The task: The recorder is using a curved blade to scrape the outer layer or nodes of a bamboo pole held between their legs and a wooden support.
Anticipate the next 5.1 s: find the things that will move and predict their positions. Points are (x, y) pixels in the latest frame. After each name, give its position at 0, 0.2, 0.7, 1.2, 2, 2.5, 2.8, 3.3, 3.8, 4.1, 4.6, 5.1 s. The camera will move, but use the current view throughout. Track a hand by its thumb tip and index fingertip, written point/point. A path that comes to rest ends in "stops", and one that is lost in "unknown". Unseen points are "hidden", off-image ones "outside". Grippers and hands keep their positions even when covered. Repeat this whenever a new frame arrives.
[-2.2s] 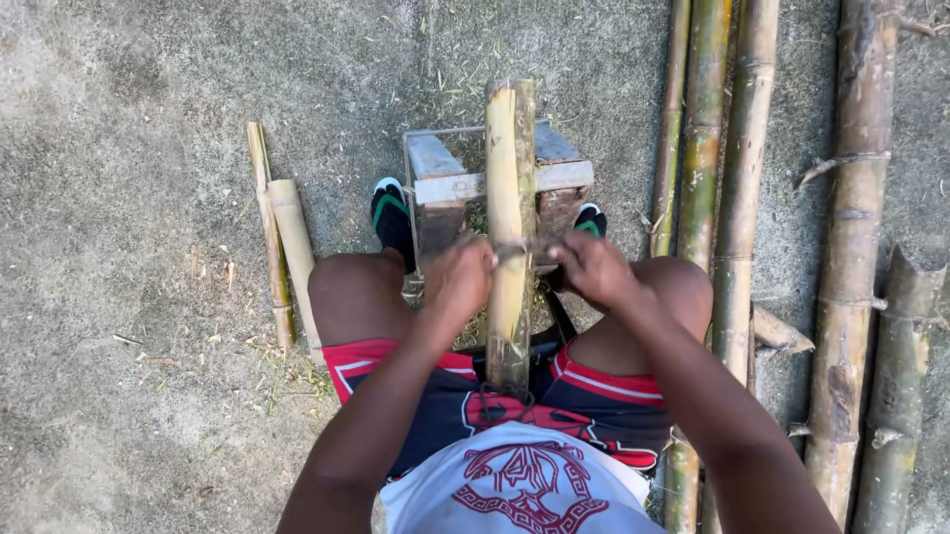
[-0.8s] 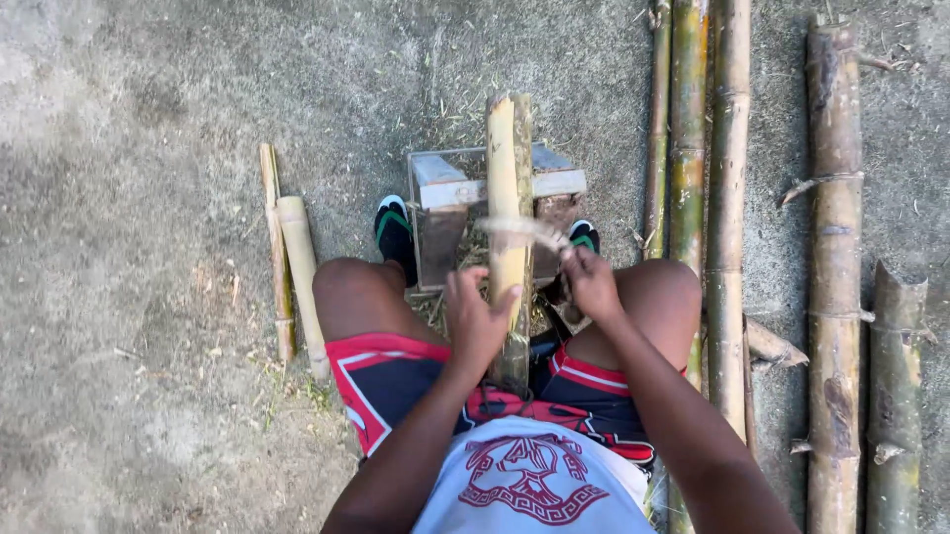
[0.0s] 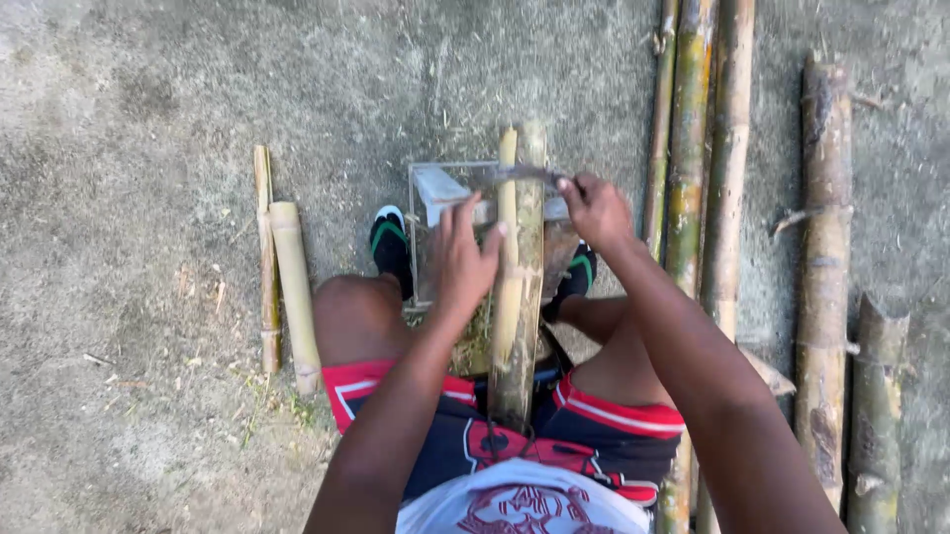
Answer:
curved metal blade: (530, 174) (527, 160) (523, 120) (531, 234) (523, 121) (522, 241) (528, 230) (529, 114) (522, 247) (520, 304) (521, 134) (522, 188)
left hand: (504, 229)/(474, 194) (501, 154)/(495, 151) (494, 118)/(485, 122) (496, 231)/(491, 237) (491, 123)/(485, 125) (485, 242)/(480, 251) (489, 239)/(485, 241) (482, 108)/(488, 102) (488, 239)/(478, 243) (481, 303)/(479, 304) (481, 136)/(482, 130) (486, 188)/(481, 192)
right hand: (563, 183)/(576, 202) (554, 168)/(571, 183) (548, 126)/(566, 141) (559, 242)/(574, 252) (551, 130)/(568, 144) (556, 249)/(565, 259) (558, 238)/(567, 255) (555, 124)/(571, 144) (548, 251)/(560, 258) (545, 310)/(560, 314) (546, 142)/(562, 161) (546, 196)/(562, 210)

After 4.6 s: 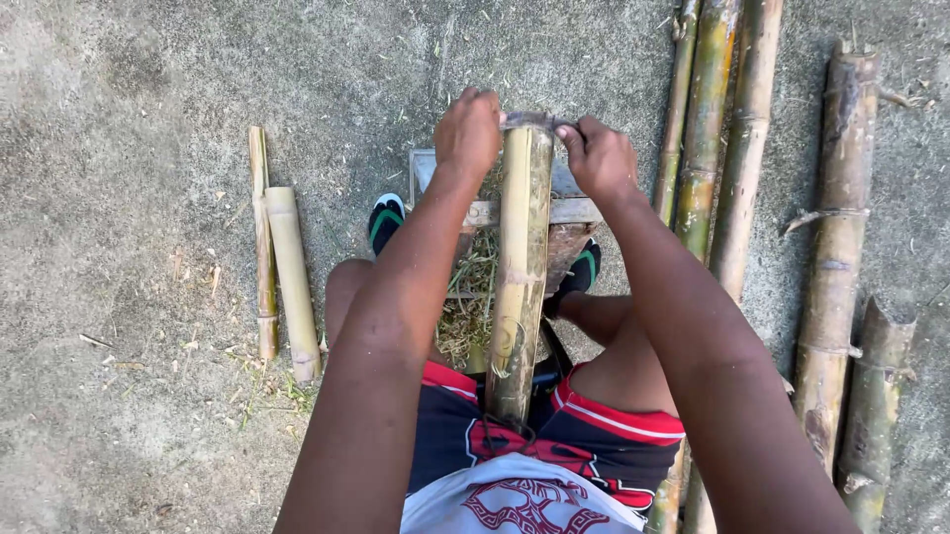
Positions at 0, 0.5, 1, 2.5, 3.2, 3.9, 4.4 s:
curved metal blade: (533, 120) (532, 179) (521, 313) (528, 254) (529, 336) (526, 297) (523, 285)
left hand: (490, 120)/(491, 113) (494, 177)/(488, 181) (485, 313)/(480, 313) (501, 251)/(489, 249) (494, 348)/(488, 349) (490, 299)/(489, 302) (492, 293)/(485, 283)
right hand: (560, 130)/(576, 151) (557, 188)/(573, 203) (548, 314)/(563, 319) (551, 263)/(563, 270) (555, 330)/(565, 333) (550, 300)/(561, 304) (541, 299)/(555, 305)

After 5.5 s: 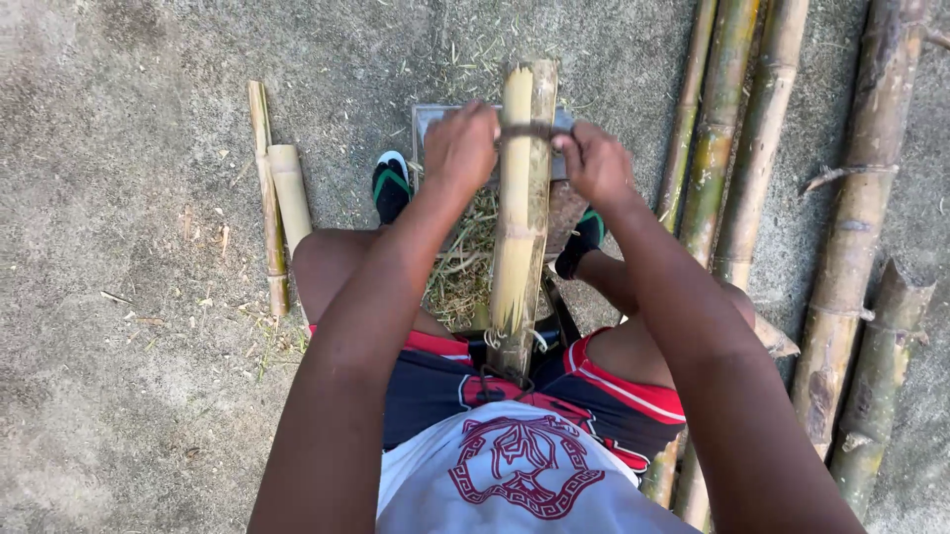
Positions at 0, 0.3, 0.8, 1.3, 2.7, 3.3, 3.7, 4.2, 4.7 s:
curved metal blade: (531, 131) (534, 78) (535, 152) (532, 268) (613, 155) (540, 163) (535, 67) (541, 52) (544, 181)
thick partly scraped bamboo section: (521, 220) (521, 220) (521, 220) (521, 220) (531, 241) (529, 225) (521, 205) stops
left hand: (481, 136)/(486, 130) (481, 75)/(489, 64) (486, 149)/(492, 149) (494, 279)/(494, 277) (563, 253)/(497, 193) (555, 245)/(507, 194) (500, 61)/(495, 61) (510, 43)/(500, 47) (507, 173)/(500, 176)
right hand: (553, 143)/(573, 152) (558, 89)/(575, 103) (561, 161)/(573, 179) (557, 275)/(572, 279) (628, 221)/(625, 227) (580, 194)/(577, 206) (558, 77)/(567, 104) (563, 70)/(575, 95) (564, 194)/(571, 201)

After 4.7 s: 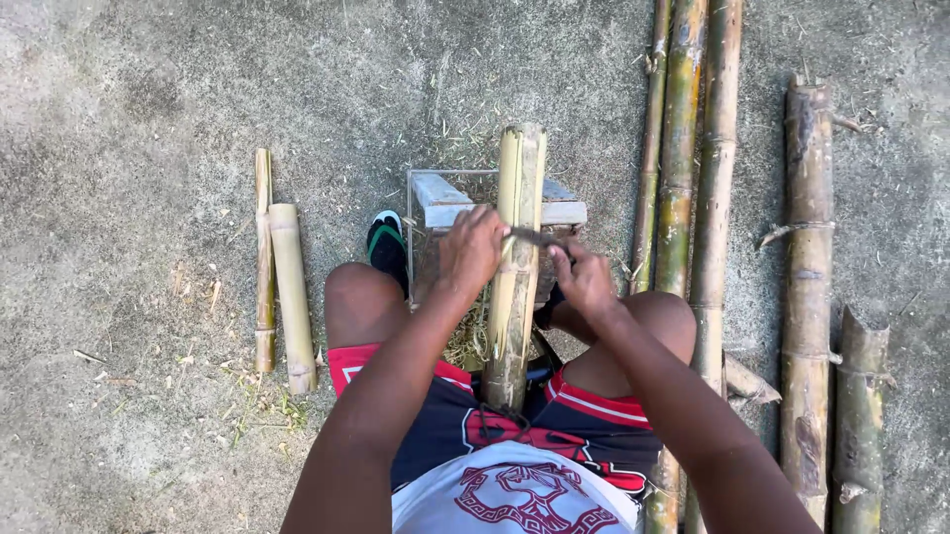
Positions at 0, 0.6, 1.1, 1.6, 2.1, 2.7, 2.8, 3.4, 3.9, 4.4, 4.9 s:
curved metal blade: (534, 237) (535, 201) (521, 128) (526, 187) (528, 251) (530, 122) (532, 118) (533, 224) (528, 263) (542, 127) (533, 186)
left hand: (503, 231)/(496, 234) (500, 195)/(500, 198) (491, 124)/(486, 129) (495, 183)/(486, 184) (498, 253)/(490, 256) (502, 120)/(494, 124) (503, 113)/(495, 114) (502, 223)/(496, 223) (499, 264)/(493, 264) (505, 121)/(505, 119) (504, 178)/(497, 166)
right hand: (553, 248)/(558, 255) (564, 214)/(567, 228) (544, 140)/(557, 160) (552, 200)/(557, 213) (553, 256)/(556, 266) (550, 127)/(564, 144) (552, 126)/(563, 138) (556, 233)/(559, 238) (555, 266)/(564, 258) (564, 135)/(569, 152) (551, 199)/(554, 209)

